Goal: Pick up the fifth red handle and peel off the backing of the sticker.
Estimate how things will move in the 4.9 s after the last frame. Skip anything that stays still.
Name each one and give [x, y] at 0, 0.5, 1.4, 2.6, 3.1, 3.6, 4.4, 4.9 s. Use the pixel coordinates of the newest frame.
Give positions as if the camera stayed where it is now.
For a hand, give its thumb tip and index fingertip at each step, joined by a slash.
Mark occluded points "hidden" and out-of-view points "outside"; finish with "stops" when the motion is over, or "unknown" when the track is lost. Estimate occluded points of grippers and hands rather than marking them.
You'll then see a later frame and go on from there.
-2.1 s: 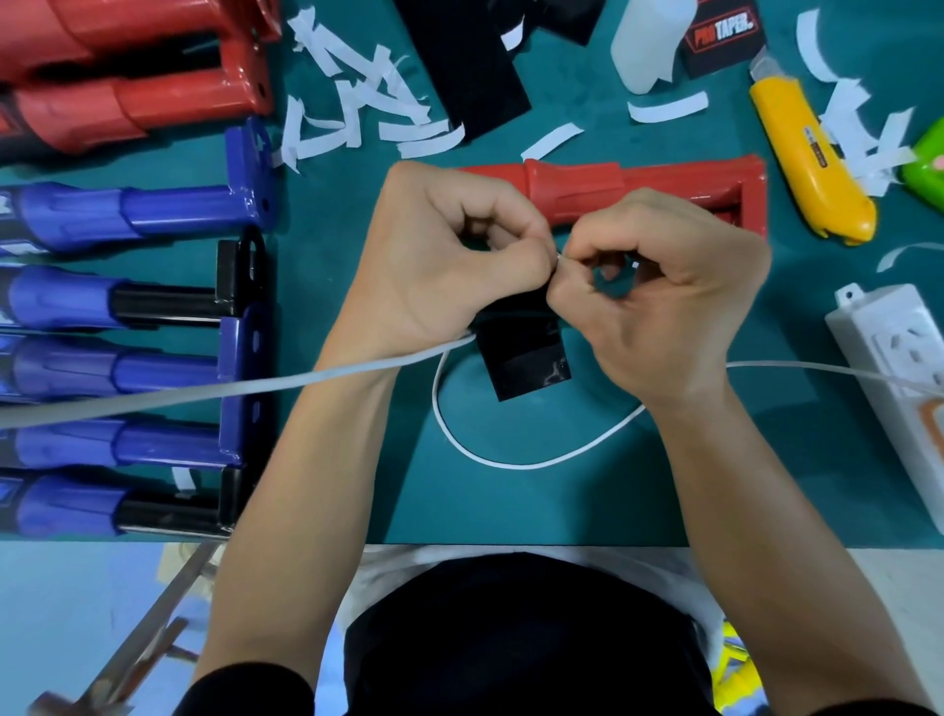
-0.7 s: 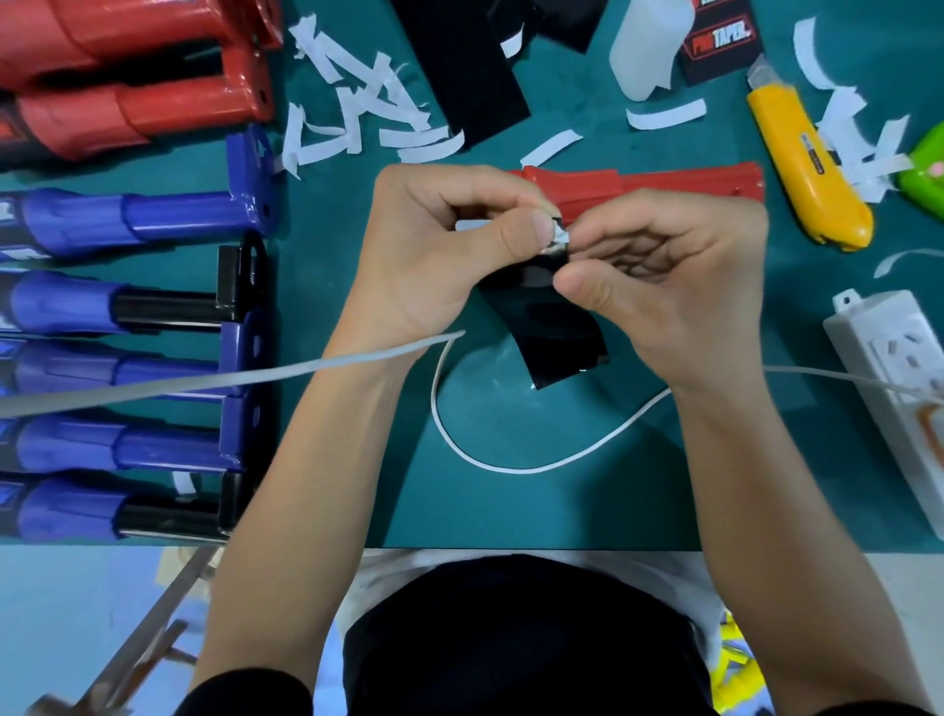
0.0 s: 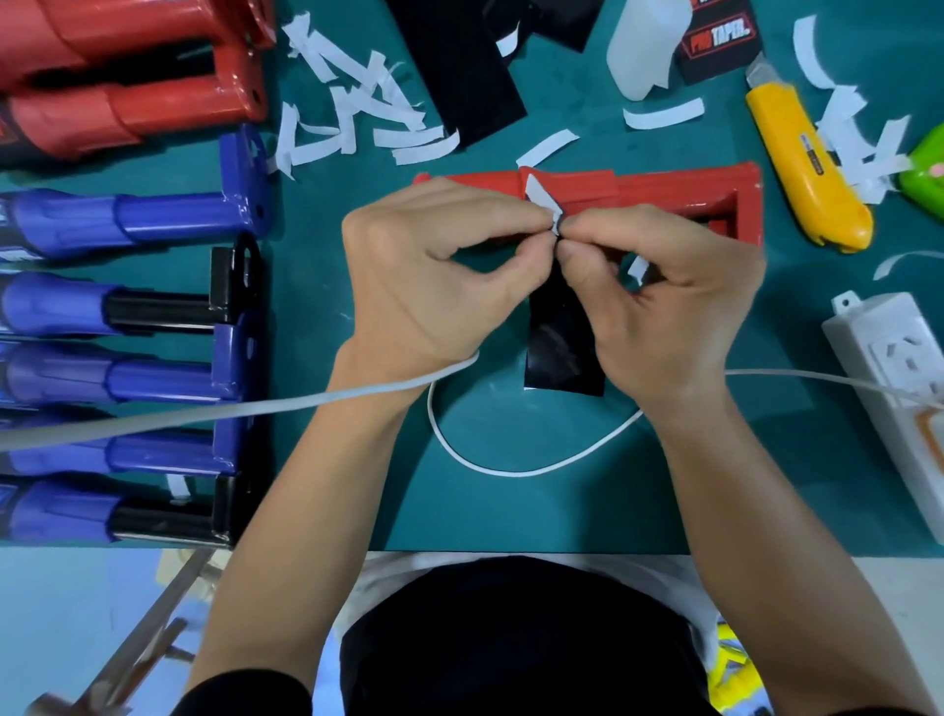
black rectangular sticker: [559, 313] [567, 318] [561, 313] [560, 316] [564, 315] [564, 330] [568, 338] [568, 338]
white sticker backing strip: [543, 198] [560, 193] [546, 215] [543, 208] [531, 200] [543, 216] [546, 230] [562, 232]
left hand: [516, 222]/[531, 220] [532, 232]/[553, 205] [528, 237]/[540, 221] [545, 225]/[545, 209] [523, 221]/[549, 207] [515, 228]/[540, 221] [519, 248]/[538, 247] [533, 252]/[552, 252]
right hand: [574, 233]/[561, 242] [584, 234]/[565, 251] [557, 238]/[570, 222] [572, 229]/[558, 235] [570, 233]/[559, 228] [557, 237]/[546, 235] [548, 247]/[552, 245] [568, 242]/[560, 251]

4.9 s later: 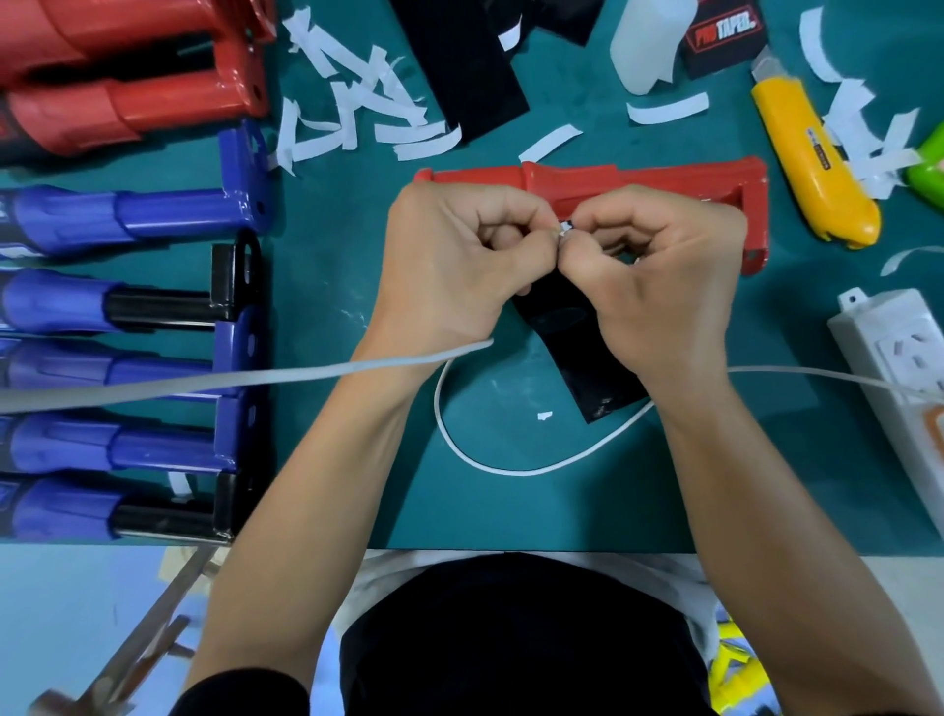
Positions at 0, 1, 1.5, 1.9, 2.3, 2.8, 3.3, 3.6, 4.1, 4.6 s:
black rectangular sticker: [571, 334] [564, 314] [564, 312] [566, 289] [545, 273] [564, 286] [569, 266] [548, 271] [546, 292] [569, 370]
white sticker backing strip: [565, 227] [552, 212] [559, 214] [540, 186] [533, 185] [563, 202] [585, 171] [571, 173] [557, 204] [576, 270]
yellow utility knife: [814, 154] [814, 154] [814, 154] [814, 154] [814, 154] [814, 154] [814, 154] [814, 154] [795, 125] [770, 188]
left hand: [536, 247]/[555, 247] [536, 225]/[546, 230] [534, 207]/[543, 194] [515, 186]/[529, 183] [506, 187]/[523, 188] [539, 188]/[552, 166] [530, 210]/[543, 181] [523, 201]/[537, 173] [540, 211]/[537, 205] [554, 271]/[560, 289]
right hand: [571, 237]/[563, 247] [546, 247]/[554, 216] [562, 232]/[565, 214] [585, 227]/[588, 169] [601, 238]/[589, 188] [569, 218]/[580, 155] [649, 174]/[627, 145] [624, 190]/[625, 129] [764, 154]/[803, 102] [780, 166]/[729, 154]

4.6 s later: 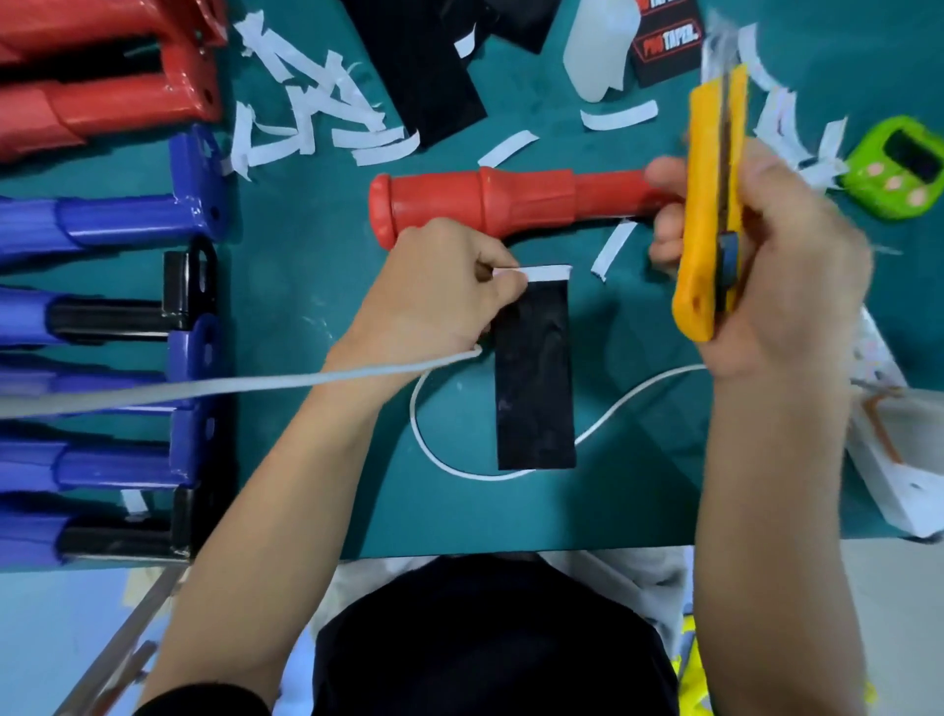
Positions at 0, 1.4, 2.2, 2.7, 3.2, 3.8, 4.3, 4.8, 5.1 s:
black rectangular sticker: [534, 372] [547, 328] [547, 333] [547, 332] [549, 329] [542, 342] [531, 328] [534, 356] [534, 356]
white sticker backing strip: [537, 273] [533, 226] [534, 226] [537, 227] [536, 225] [515, 241] [523, 237] [534, 258] [541, 260]
yellow utility knife: [712, 192] [613, 263] [590, 259] [580, 252] [664, 244] [720, 290] stops
left hand: [516, 275]/[522, 292] [502, 252]/[528, 223] [504, 256]/[528, 226] [499, 257]/[529, 228] [503, 253]/[528, 225] [520, 250]/[528, 244] [515, 248]/[524, 225] [526, 267]/[534, 244] [533, 268]/[540, 249]
right hand: [722, 171]/[674, 160] [594, 263]/[611, 266] [594, 274]/[619, 295] [608, 282]/[613, 297] [650, 242]/[670, 278] [595, 249]/[591, 216] [545, 230]/[544, 231] [552, 260]/[551, 264] [557, 260]/[556, 268]

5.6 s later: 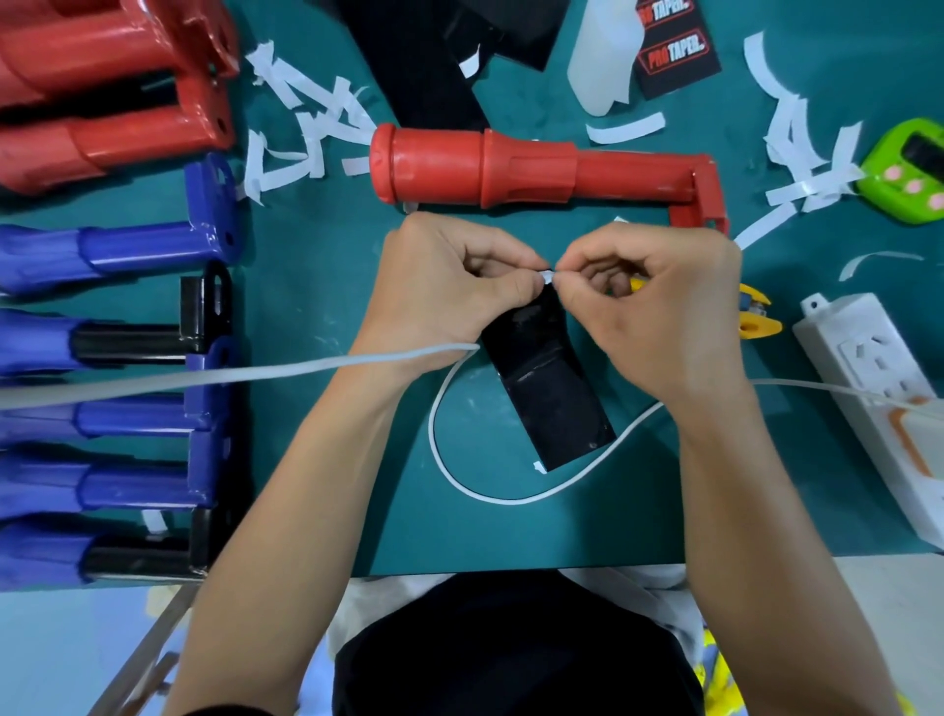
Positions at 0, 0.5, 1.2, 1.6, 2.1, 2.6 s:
black rectangular sticker: [541, 372] [539, 378] [532, 372] [530, 345] [554, 333] [564, 339]
white sticker backing strip: [546, 276] [550, 285] [553, 284] [534, 253] [520, 259] [543, 261]
left hand: [534, 284]/[544, 269] [540, 290]/[555, 273] [539, 293]/[556, 228] [523, 265]/[526, 216] [521, 236]/[527, 238] [523, 225]/[534, 235]
right hand: [565, 274]/[560, 281] [557, 285]/[560, 295] [567, 297]/[570, 301] [561, 240]/[547, 238] [548, 250]/[545, 240] [546, 265]/[539, 286]

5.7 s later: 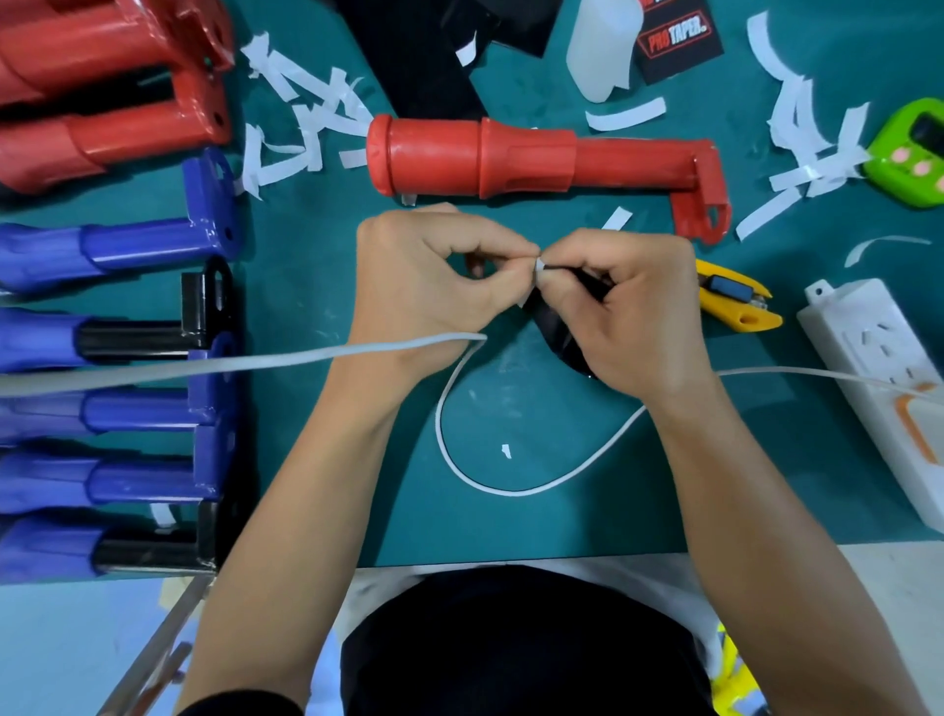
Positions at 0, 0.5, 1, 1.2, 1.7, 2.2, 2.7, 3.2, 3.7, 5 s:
black rectangular sticker: [561, 329] [580, 293] [580, 301] [559, 332] [555, 325] [563, 321] [564, 304] [513, 325] [510, 338] [533, 216]
white sticker backing strip: [534, 279] [539, 277] [534, 275] [532, 274] [528, 272] [522, 271] [534, 225] [523, 233] [531, 267] [551, 195]
right hand: [549, 263]/[538, 284] [558, 257]/[561, 287] [553, 268]/[548, 290] [544, 265]/[531, 279] [538, 264]/[529, 275] [547, 248]/[532, 251] [566, 207]/[546, 223] [573, 228]/[561, 229] [555, 272]/[551, 287] [573, 240]/[560, 263]

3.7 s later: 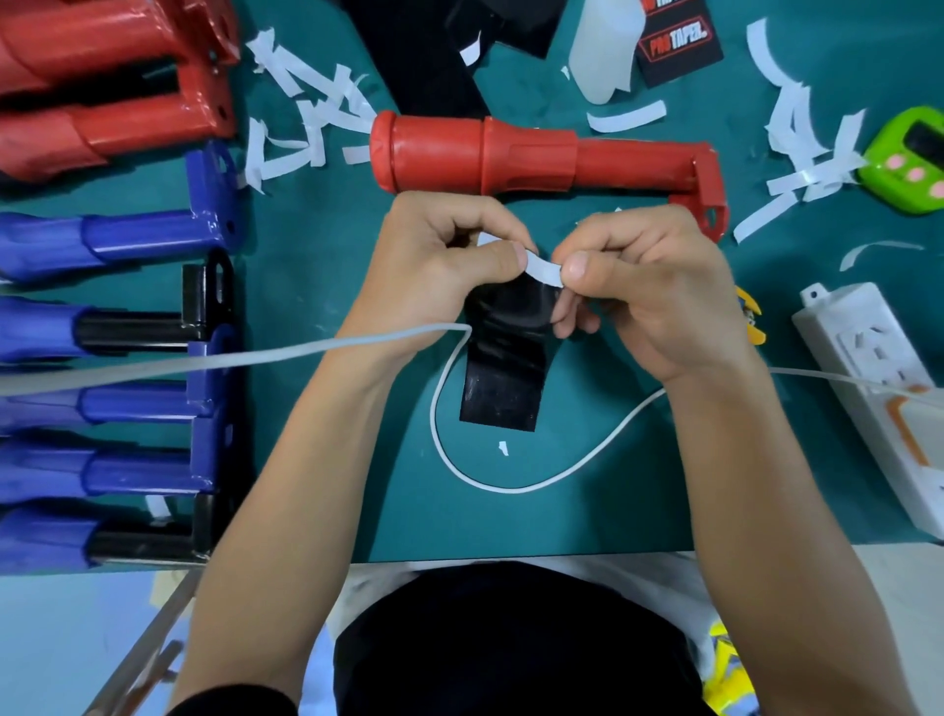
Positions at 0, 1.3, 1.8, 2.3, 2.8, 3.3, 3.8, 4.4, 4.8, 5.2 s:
black rectangular sticker: [509, 334] [534, 213] [536, 218] [535, 291] [533, 293] [550, 279] [542, 286] [501, 287] [489, 305] [489, 305]
white sticker backing strip: [531, 263] [552, 193] [557, 201] [557, 222] [546, 223] [173, 3] [93, 83] stops
translucent white glue bottle: [606, 50] [606, 50] [606, 50] [606, 50] [606, 50] [606, 50] [606, 50] [606, 50] [606, 50] [605, 19]
left hand: [517, 261]/[526, 264] [537, 237]/[554, 214] [531, 257]/[549, 245] [531, 272]/[549, 263] [518, 261]/[533, 257] [301, 178]/[237, 69] [426, 171]/[385, 94] [478, 240]/[469, 265] [400, 147]/[396, 214] [427, 209]/[401, 100]
right hand: [555, 268]/[551, 283] [573, 237]/[560, 260] [568, 247]/[572, 287] [565, 267]/[565, 291] [564, 268]/[564, 275] [620, 232]/[615, 256] [599, 265]/[583, 276] [698, 156]/[643, 177] [650, 192]/[685, 82] [583, 51]/[605, 4]

